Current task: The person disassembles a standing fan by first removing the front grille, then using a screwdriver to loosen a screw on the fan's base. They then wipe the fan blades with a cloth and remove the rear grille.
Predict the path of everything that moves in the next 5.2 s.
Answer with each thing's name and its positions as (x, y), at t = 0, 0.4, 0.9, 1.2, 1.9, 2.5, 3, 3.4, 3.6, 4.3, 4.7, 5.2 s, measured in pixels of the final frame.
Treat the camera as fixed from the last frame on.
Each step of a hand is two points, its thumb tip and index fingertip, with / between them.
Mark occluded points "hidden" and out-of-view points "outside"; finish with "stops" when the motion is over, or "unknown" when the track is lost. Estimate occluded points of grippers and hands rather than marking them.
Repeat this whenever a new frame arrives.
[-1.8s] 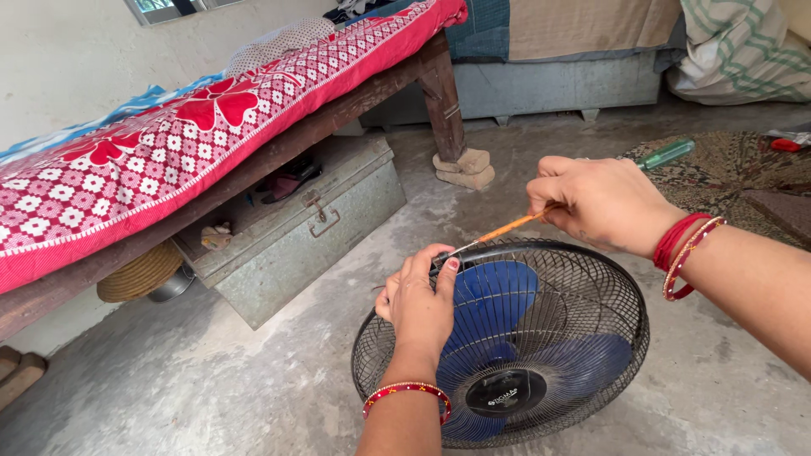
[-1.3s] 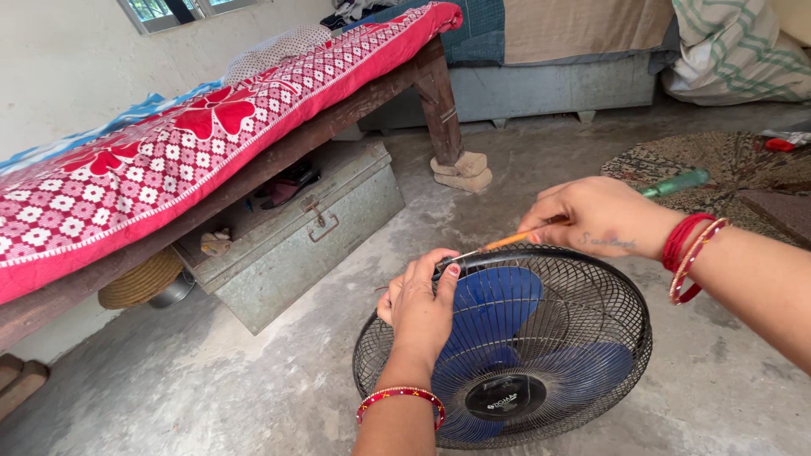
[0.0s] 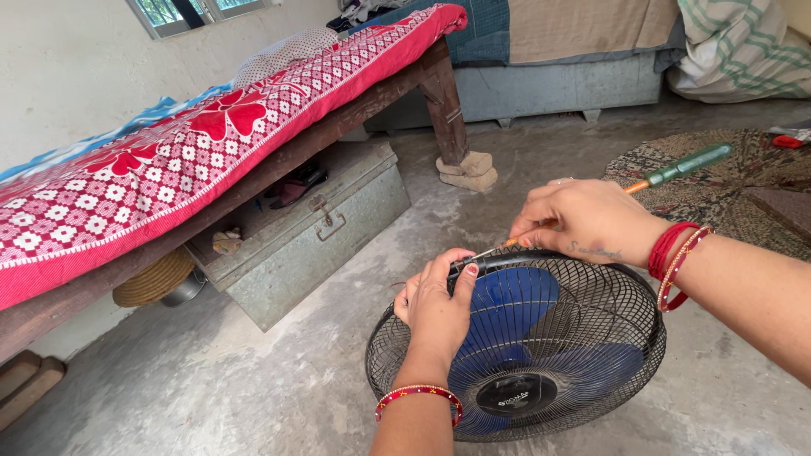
long screwdriver with orange shaft and green handle: (593, 206) (597, 211) (587, 205) (588, 212) (580, 208) (600, 205) (590, 211) (599, 205) (611, 223) (600, 206) (613, 216) (605, 213)
right hand: (525, 245)/(513, 235) (511, 248)/(514, 244) (508, 251)/(505, 238) (502, 255)/(494, 247) (509, 254)/(503, 245) (507, 258)/(505, 246) (505, 259)/(497, 251) (506, 259)/(502, 247) (499, 272)/(497, 255) (510, 258)/(502, 249) (505, 266)/(497, 250) (514, 265)/(500, 256)

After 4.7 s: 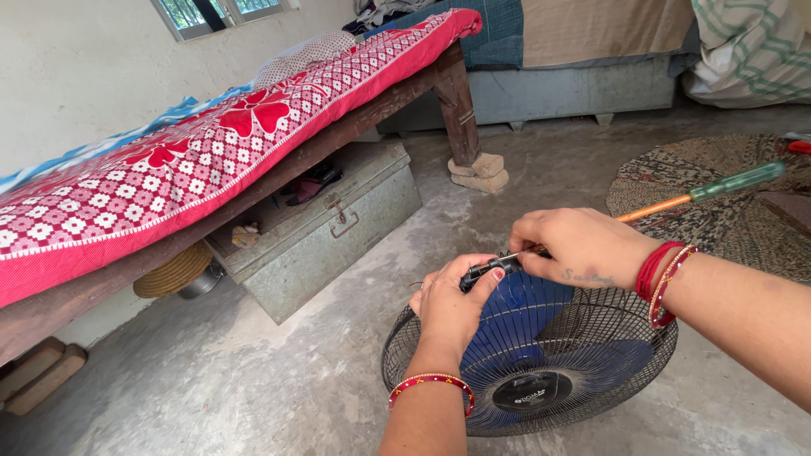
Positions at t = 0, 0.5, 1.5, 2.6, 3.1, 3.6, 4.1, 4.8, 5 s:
long screwdriver with orange shaft and green handle: (636, 215) (628, 212) (643, 197) (623, 212) (631, 214) (650, 225) (653, 205) (635, 211) (635, 203)
left hand: (501, 277)/(492, 266) (503, 278)/(492, 267) (507, 272)/(506, 261) (494, 267)/(492, 250) (494, 267)/(493, 257) (503, 274)/(502, 259) (499, 264)/(503, 250) (495, 259)/(496, 238) (497, 258)/(498, 243)
right hand: (524, 263)/(516, 247) (534, 262)/(519, 253) (534, 252)/(531, 244) (548, 244)/(536, 238) (544, 255)/(533, 238) (544, 261)/(537, 245) (537, 248)/(537, 236) (528, 245)/(523, 232) (530, 245)/(528, 228)

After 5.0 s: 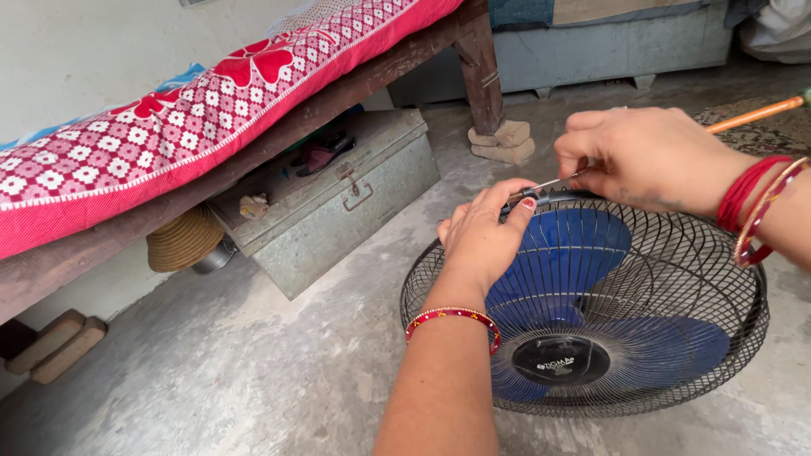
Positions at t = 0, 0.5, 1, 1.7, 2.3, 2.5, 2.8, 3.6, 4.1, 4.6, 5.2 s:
long screwdriver with orange shaft and green handle: (711, 129) (724, 124) (752, 134) (699, 196) (704, 195) (714, 198) (735, 203) (616, 258) (509, 259) (468, 269) (475, 288)
fan with blue blades and black wire grille: (580, 308) (584, 308) (580, 307) (570, 305) (576, 306) (582, 305) (583, 302) (516, 303) (484, 317) (495, 325) (494, 335)
left hand: (532, 206)/(533, 191) (539, 207)/(543, 187) (554, 219)/(545, 194) (542, 210)/(532, 194) (577, 207)/(548, 186) (585, 206)/(559, 185) (594, 202)/(575, 181) (522, 230)/(458, 195) (452, 239)/(397, 226) (435, 252)/(393, 247) (443, 275)/(394, 238)
right hand: (572, 188)/(570, 170) (574, 188)/(566, 173) (590, 191)/(581, 179) (586, 205)/(576, 194) (598, 197)/(587, 185) (606, 192)/(597, 181) (620, 190)/(612, 182) (534, 220)/(530, 209) (448, 230)/(447, 221) (424, 241)/(427, 234) (435, 253)/(439, 249)

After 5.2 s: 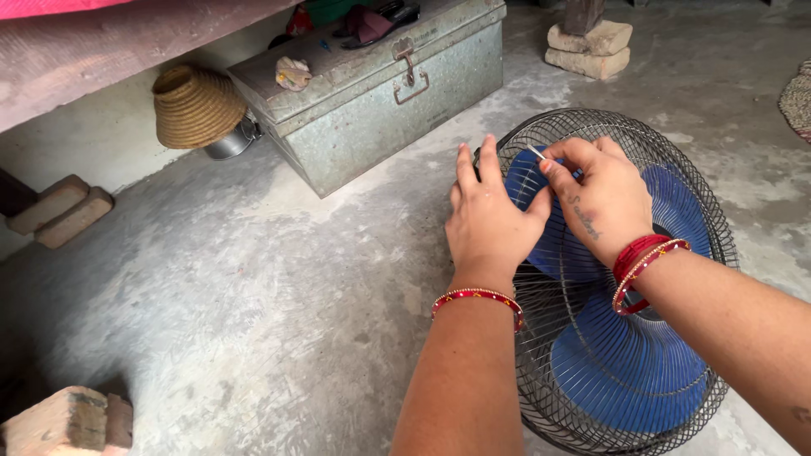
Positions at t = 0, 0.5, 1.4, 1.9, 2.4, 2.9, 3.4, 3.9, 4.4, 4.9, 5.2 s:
long screwdriver with orange shaft and green handle: (592, 219) (632, 273) (622, 304) (681, 319) (702, 300) (795, 294) outside (809, 345) (770, 321) (778, 333) (783, 341)
fan with blue blades and black wire grille: (606, 281) (596, 300) (576, 308) (524, 320) stops
left hand: (547, 196)/(485, 139) (539, 216)/(496, 171) (544, 215)/(520, 188) (615, 213)/(608, 215) (622, 204)/(615, 213) (758, 186)/(751, 181) outside outside/(778, 292) (798, 319)/(793, 325) outside/(785, 253) (810, 215)/(787, 181)
right hand: (546, 165)/(548, 161) (571, 195)/(574, 182) (567, 221)/(565, 213) (625, 229)/(620, 222) (651, 259)/(648, 243) (752, 270)/(753, 249) outside (791, 331)/(780, 300) (772, 318)/(777, 306) (795, 286)/(782, 265) (778, 216)/(771, 202)

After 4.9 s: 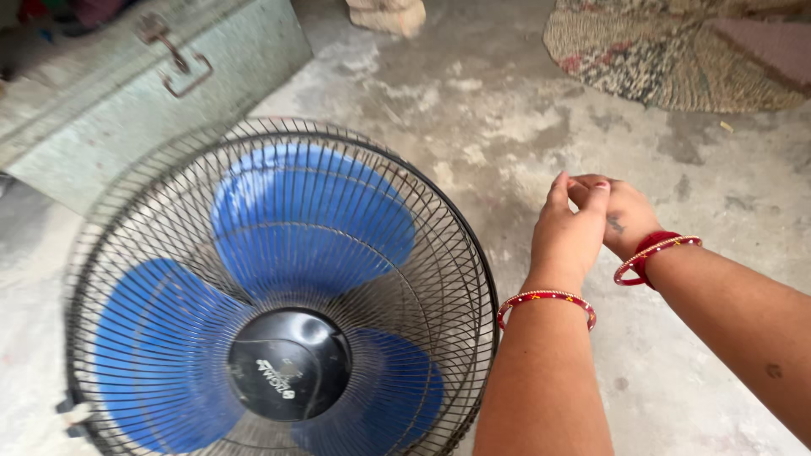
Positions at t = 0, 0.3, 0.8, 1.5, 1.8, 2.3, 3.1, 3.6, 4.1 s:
left hand: (600, 188)/(559, 175) (533, 144)/(518, 109) (285, 113)/(264, 36) (98, 131)/(79, 81) (31, 125)/(7, 75) (10, 149)/outside (94, 132)/(70, 103) (105, 144)/(71, 116) (58, 180)/(46, 151)
right hand: (573, 203)/(564, 185) (529, 145)/(528, 131) (327, 131)/(327, 50) (125, 129)/(160, 63) (87, 123)/(118, 67) (15, 125)/(38, 76) (90, 120)/(96, 79) (71, 122)/(78, 94) (26, 144)/(55, 132)

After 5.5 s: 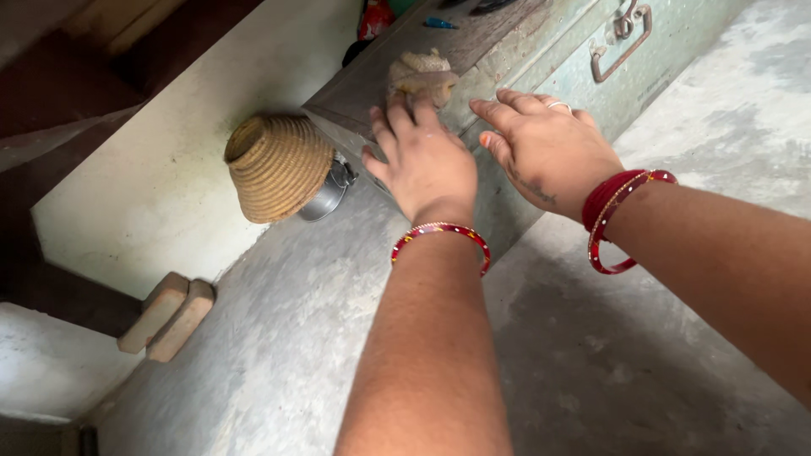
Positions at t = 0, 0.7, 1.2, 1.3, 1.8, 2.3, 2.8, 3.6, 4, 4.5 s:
stained beige cloth with yellow spots: (422, 77) (503, 91) (573, 146) (595, 147) outside outside outside hidden hidden hidden
left hand: (445, 138)/(420, 96) (486, 87)/(478, 64) (558, 108)/(536, 97) (564, 108)/(536, 99) outside/(732, 68) outside outside unknown
right hand: (489, 140)/(482, 104) (521, 120)/(523, 72) (574, 132)/(581, 101) (592, 127)/(593, 104) outside outside outside unknown

